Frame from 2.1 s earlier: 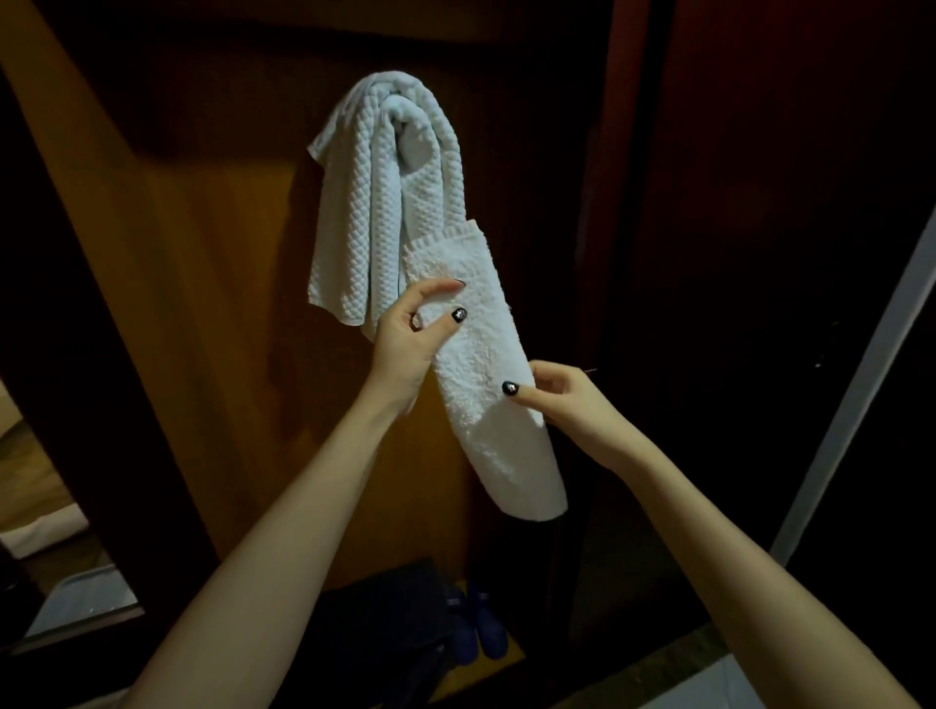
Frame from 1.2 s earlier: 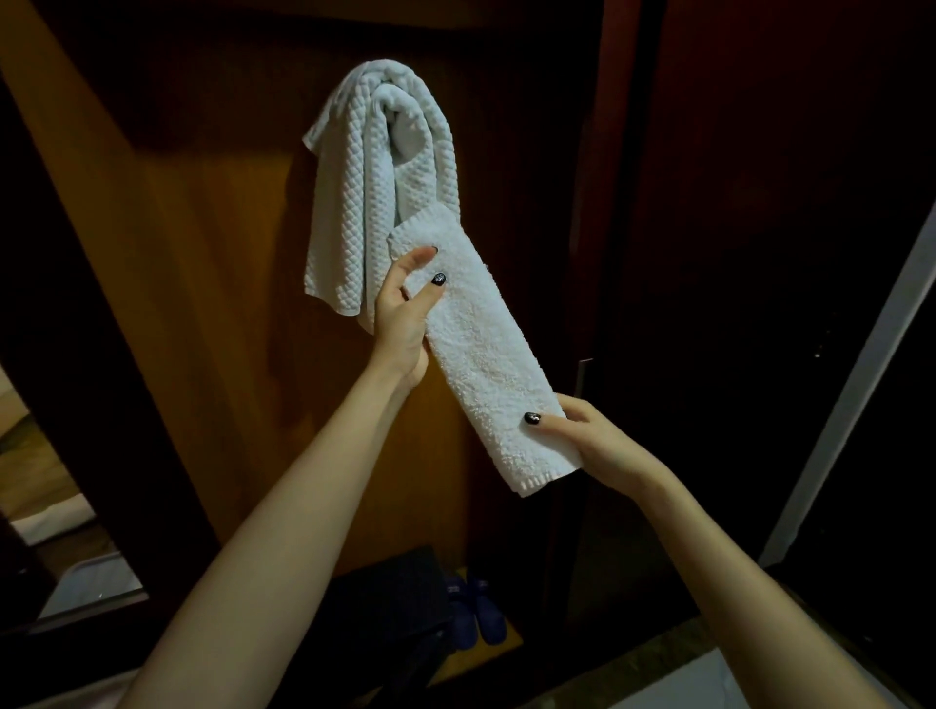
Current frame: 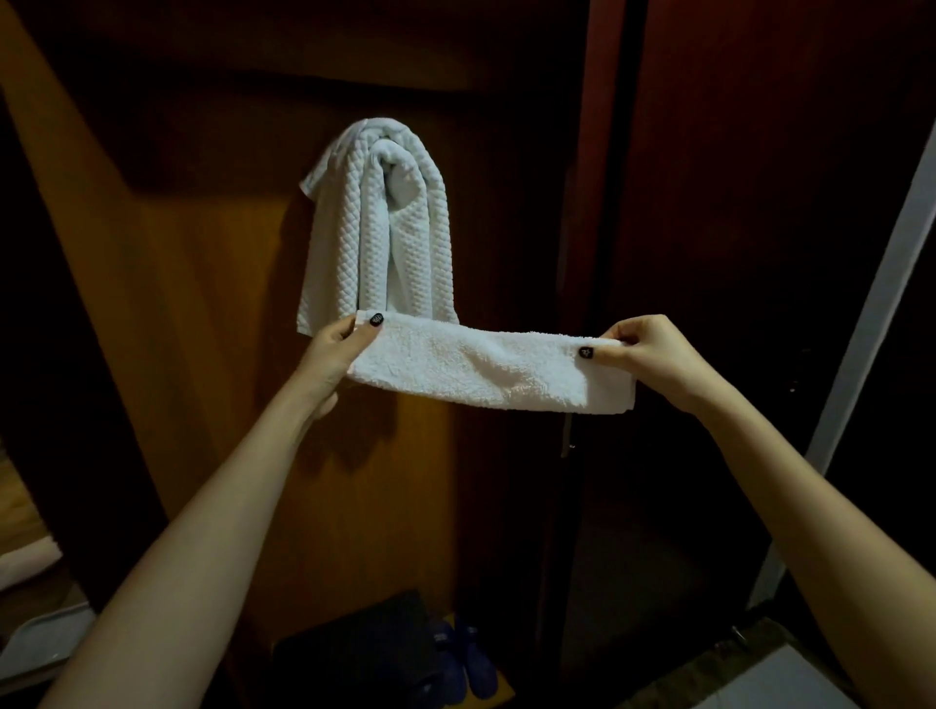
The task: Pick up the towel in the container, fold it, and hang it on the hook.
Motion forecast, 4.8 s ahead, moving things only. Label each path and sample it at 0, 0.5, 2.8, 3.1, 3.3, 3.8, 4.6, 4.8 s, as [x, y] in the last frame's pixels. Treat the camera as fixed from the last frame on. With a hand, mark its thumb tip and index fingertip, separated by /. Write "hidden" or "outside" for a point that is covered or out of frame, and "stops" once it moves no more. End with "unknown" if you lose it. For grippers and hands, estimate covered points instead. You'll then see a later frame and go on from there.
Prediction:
small white terry washcloth: [491, 368] [455, 350] [359, 131] [359, 125] [361, 120] [359, 124] [311, 161] [311, 161]
left hand: [380, 321]/[390, 320] [341, 297]/[344, 300] unknown
right hand: [578, 351]/[592, 360] [547, 351]/[572, 352] [420, 147]/[409, 145] [416, 128]/[403, 115] [391, 128]/[376, 117] [404, 139]/[389, 132] [450, 216]/[438, 186] [487, 323]/[482, 290]

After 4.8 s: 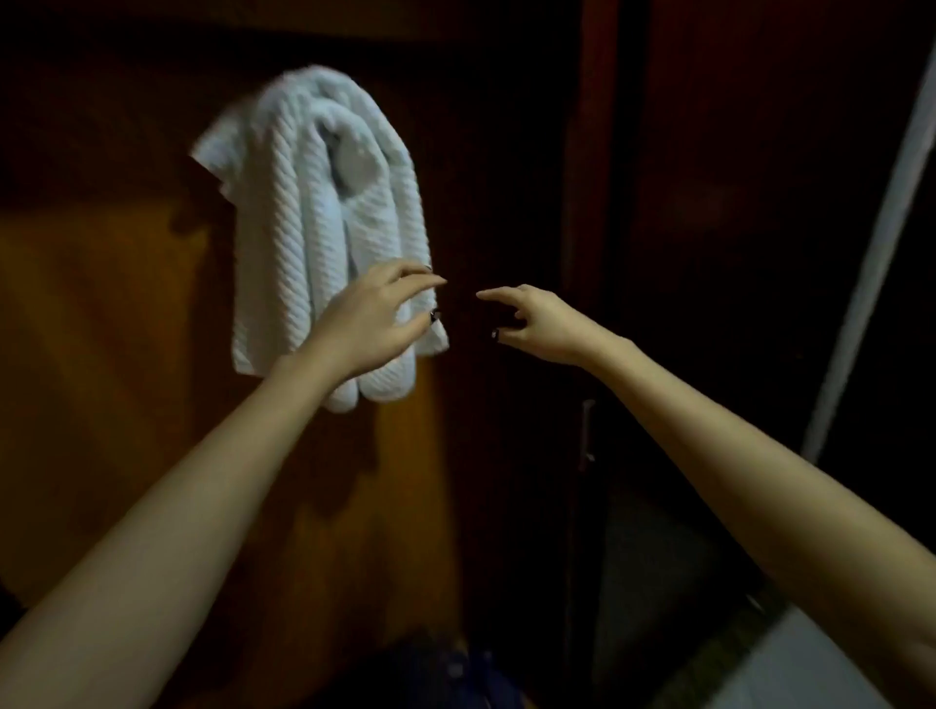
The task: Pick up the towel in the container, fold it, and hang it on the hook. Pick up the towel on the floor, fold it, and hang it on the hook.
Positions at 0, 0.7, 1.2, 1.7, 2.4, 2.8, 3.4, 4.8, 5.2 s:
left hand: [432, 309]/[439, 277] outside outside outside outside outside outside outside [921, 568]/[901, 574]
right hand: [493, 335]/[479, 292] outside outside outside outside outside outside outside outside

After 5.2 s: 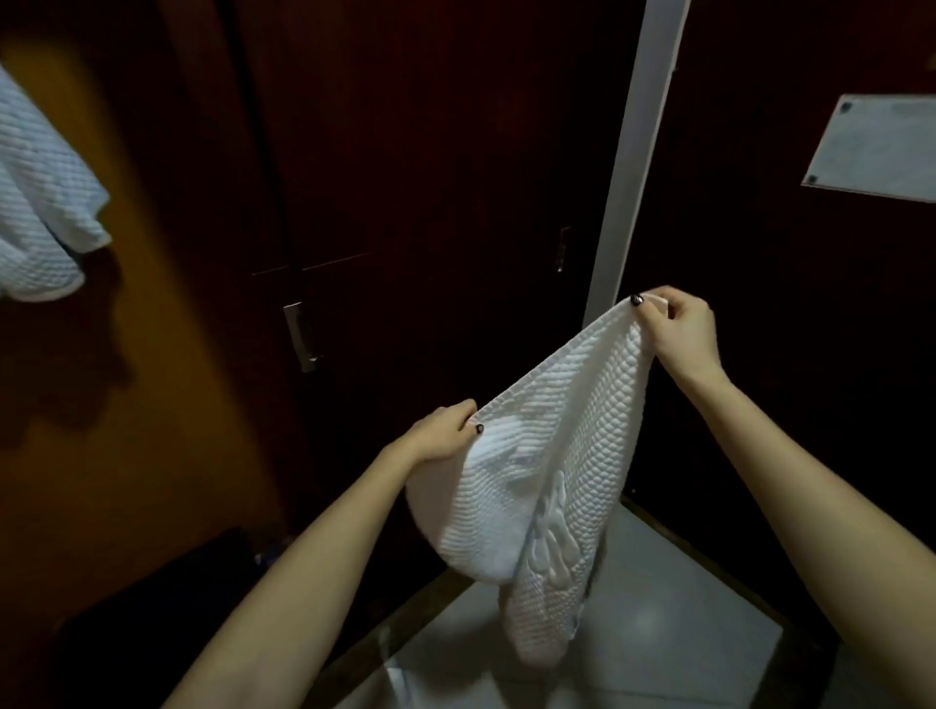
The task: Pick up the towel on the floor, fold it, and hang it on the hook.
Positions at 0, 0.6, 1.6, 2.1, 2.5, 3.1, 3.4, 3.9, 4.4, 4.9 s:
white waffle-textured towel: [538, 475] [507, 505] [333, 470] [180, 479] [128, 492] [206, 465] [174, 456] outside outside [34, 506]
left hand: [480, 426]/[466, 431] [499, 363]/[494, 341] [290, 325]/[288, 294] [108, 292]/[91, 314] [62, 350]/[57, 360] [70, 403]/[60, 414] [64, 312]/[62, 321] outside outside outside
right hand: [639, 299]/[628, 307] [559, 380]/[545, 378] [325, 310]/[324, 318] [205, 316]/[213, 320] [169, 321]/[181, 328] [228, 313]/[237, 317] [265, 314]/[276, 313] [164, 331]/[178, 329] [105, 322]/[118, 316] [154, 332]/[156, 321]

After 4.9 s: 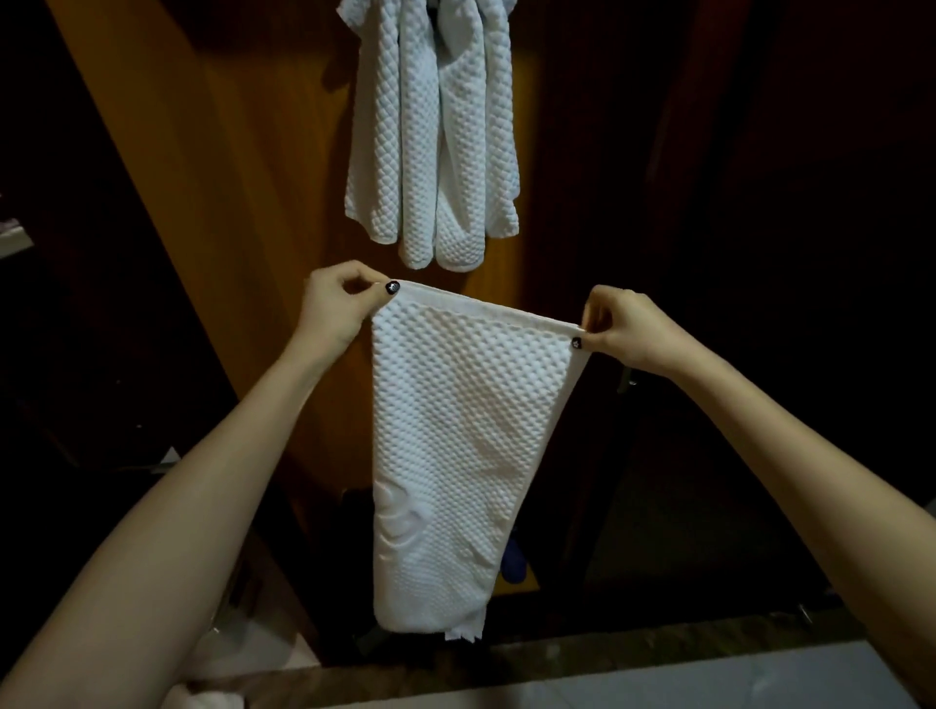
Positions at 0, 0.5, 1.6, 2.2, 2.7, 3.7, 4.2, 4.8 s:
white waffle-textured towel: [453, 456] [519, 491] [526, 495] [532, 477] [530, 441] [532, 363] [516, 359] [530, 399]
left hand: [393, 286]/[391, 286] [428, 350]/[424, 354] [519, 317]/[528, 303] [520, 330]/[511, 294] [473, 295]/[499, 267] [516, 175]/[531, 124] [483, 206]/[449, 161] [504, 392]/[487, 374]
right hand: [573, 340]/[584, 332] [608, 341]/[613, 339] [538, 321]/[544, 317] [553, 310]/[572, 308] [564, 276]/[595, 279] [589, 293]/[577, 259] [527, 298]/[529, 245] [563, 288]/[568, 241]

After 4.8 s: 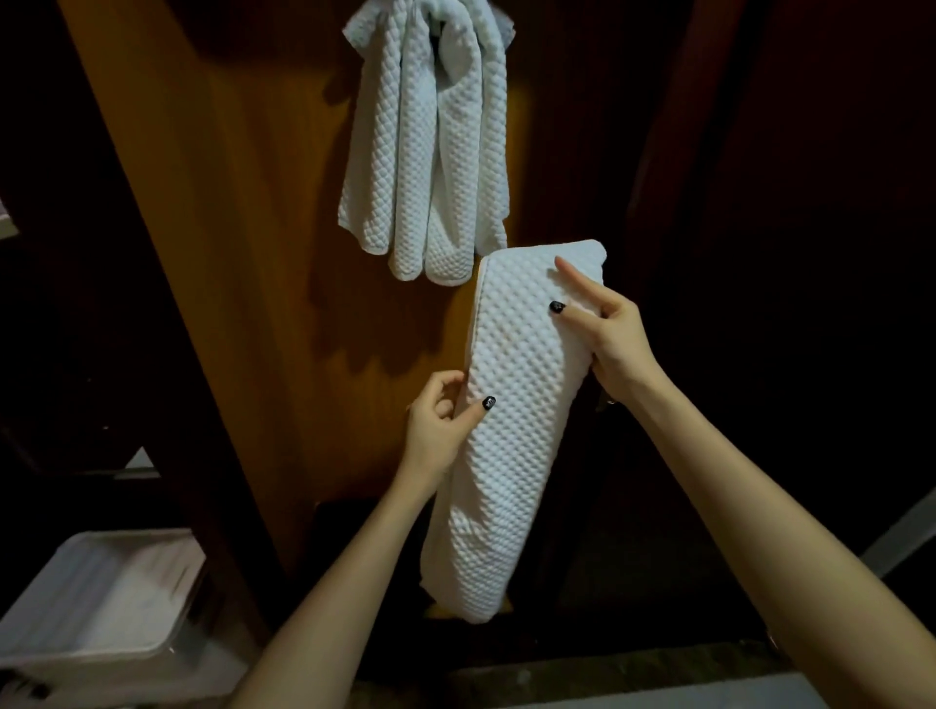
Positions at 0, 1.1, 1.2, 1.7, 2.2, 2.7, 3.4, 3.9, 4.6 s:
white waffle-textured towel: [512, 409] [563, 390] [566, 391] [554, 404] [541, 413] [564, 430] [528, 223] [418, 55] outside
left hand: [487, 403]/[471, 383] [537, 374]/[538, 381] [545, 385]/[547, 381] [540, 411]/[551, 366] [514, 447]/[508, 425] [508, 489]/[514, 468] [420, 245]/[407, 255] [319, 34]/[320, 43] outside
right hand: [547, 303]/[554, 259] [609, 243]/[609, 204] [610, 248]/[614, 212] [614, 259]/[632, 218] [606, 305]/[603, 295] [622, 300]/[624, 288] [668, 137]/[768, 94] [583, 5]/outside outside

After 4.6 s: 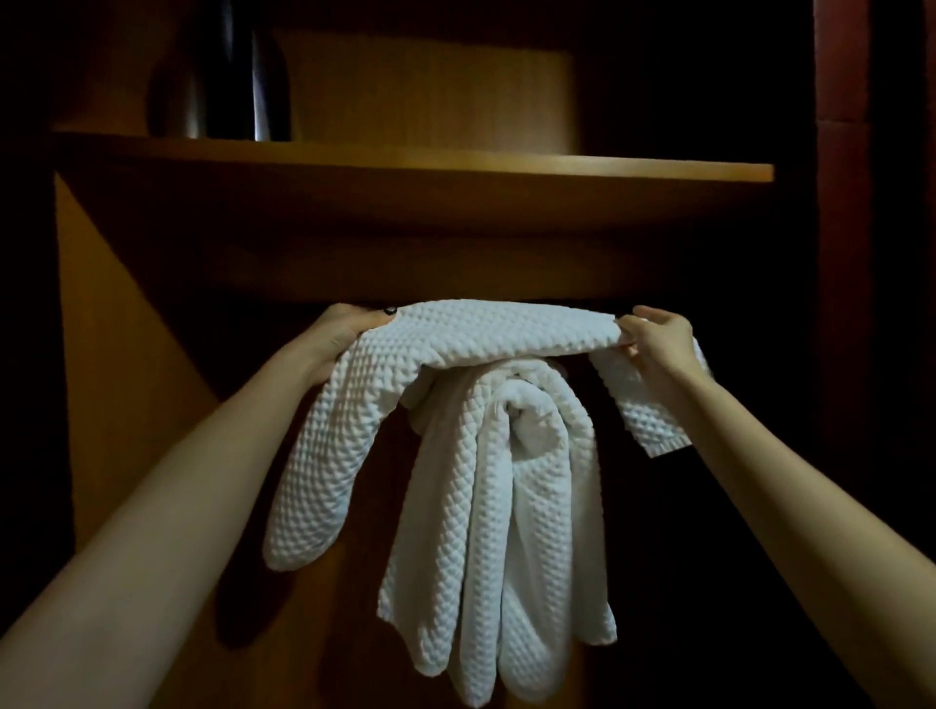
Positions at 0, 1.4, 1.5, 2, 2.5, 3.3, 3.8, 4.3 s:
white waffle-textured towel: [490, 329] [501, 338] [502, 333] [504, 339] [505, 340] [502, 341] [413, 612] hidden
left hand: [397, 321]/[400, 327] [440, 390]/[448, 363] [437, 376]/[450, 349] [420, 488]/[434, 446] [410, 529]/[422, 497] [469, 574]/[443, 522] outside unknown
right hand: [617, 324]/[633, 314] [573, 378]/[549, 353] [577, 370]/[555, 346] [593, 434]/[576, 406] [606, 512]/[595, 464] [590, 554]/[580, 513] outside outside

